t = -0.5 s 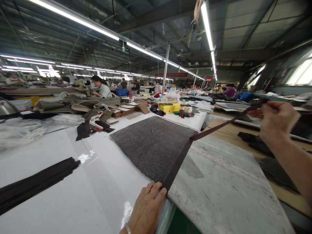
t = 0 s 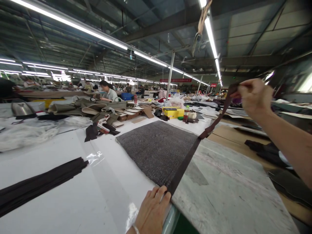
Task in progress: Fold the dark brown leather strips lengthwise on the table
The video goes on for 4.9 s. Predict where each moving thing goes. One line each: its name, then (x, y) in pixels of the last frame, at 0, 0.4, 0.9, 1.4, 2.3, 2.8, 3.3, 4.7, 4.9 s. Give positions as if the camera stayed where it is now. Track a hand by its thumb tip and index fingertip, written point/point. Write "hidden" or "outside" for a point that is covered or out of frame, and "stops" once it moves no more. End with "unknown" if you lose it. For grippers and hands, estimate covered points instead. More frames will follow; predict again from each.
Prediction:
dark brown leather strip: (223, 118) (217, 106) (166, 149) outside outside outside outside outside outside
left hand: (163, 212)/(170, 195) (162, 211)/(170, 196) (114, 186)/(119, 180) outside unknown

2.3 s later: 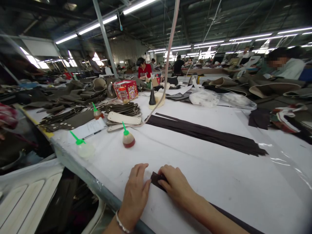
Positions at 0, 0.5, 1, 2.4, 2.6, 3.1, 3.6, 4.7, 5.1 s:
dark brown leather strip: (219, 211) (209, 203) (205, 200) (195, 193) (193, 192) (198, 194) (209, 199) (214, 208) (214, 211)
left hand: (147, 181)/(151, 167) (153, 191)/(158, 180) (153, 190)/(156, 179) (147, 189)/(154, 177) (147, 189)/(154, 177) (146, 188)/(154, 178) (148, 186)/(159, 177) (161, 194)/(169, 181) (151, 187)/(162, 177)
right hand: (162, 180)/(159, 178) (163, 177)/(157, 175) (163, 177)/(156, 176) (165, 182)/(153, 174) (167, 182)/(153, 173) (167, 181)/(155, 170) (170, 187)/(164, 187) (196, 200)/(186, 197) (192, 200)/(184, 198)

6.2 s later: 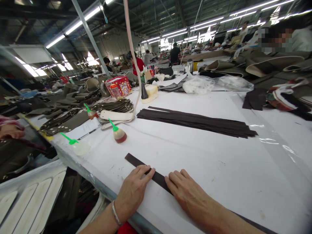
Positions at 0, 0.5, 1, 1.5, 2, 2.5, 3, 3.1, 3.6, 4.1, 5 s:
dark brown leather strip: (188, 196) (189, 198) (186, 197) (180, 190) (178, 190) (180, 193) (180, 192) (179, 192) (180, 192) (187, 196) (216, 215)
left hand: (144, 178)/(156, 170) (144, 178)/(158, 170) (161, 195)/(169, 185) (151, 181)/(160, 177) (148, 178)/(157, 170) (148, 179)/(159, 172) (147, 178)/(160, 171) (148, 178)/(160, 171) (149, 181)/(168, 175) (152, 181)/(169, 177) (182, 204)/(196, 195)
right hand: (176, 187)/(170, 187) (182, 189)/(176, 186) (176, 179)/(174, 183) (166, 181)/(164, 178) (165, 172)/(164, 175) (174, 185)/(168, 184) (181, 188)/(173, 188) (182, 188)/(173, 187) (185, 190)/(173, 187) (199, 199)/(186, 197) (213, 211)/(207, 212)

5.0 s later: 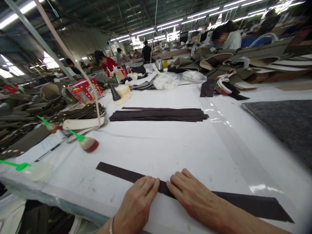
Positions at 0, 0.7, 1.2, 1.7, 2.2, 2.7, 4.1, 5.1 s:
dark brown leather strip: (175, 191) (180, 193) (184, 195) (186, 193) (185, 192) (184, 191) (186, 195) (193, 197)
left hand: (148, 193)/(160, 180) (147, 197)/(169, 182) (172, 188)/(182, 179) (176, 194)/(187, 185) (175, 196)/(187, 185) (174, 196)/(191, 187) (206, 203)/(226, 199) (213, 208)/(247, 203)
right hand: (174, 189)/(170, 191) (197, 198)/(190, 200) (193, 195)/(191, 195) (202, 193)/(198, 199) (203, 196)/(197, 194) (216, 200)/(209, 198) (263, 212)/(250, 211) (292, 228)/(274, 222)

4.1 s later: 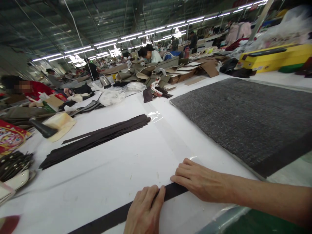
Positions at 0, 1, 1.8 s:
dark brown leather strip: (131, 210) (138, 206) (144, 205)
left hand: (151, 203)/(163, 187) (160, 201)/(178, 180) (164, 197)/(183, 180)
right hand: (183, 181)/(178, 186) (194, 182)/(190, 183) (211, 179)/(199, 177)

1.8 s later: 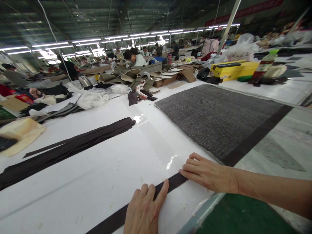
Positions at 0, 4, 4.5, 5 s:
dark brown leather strip: (126, 215) outside (37, 191) (77, 152)
left hand: (148, 201)/(166, 180) outside outside outside

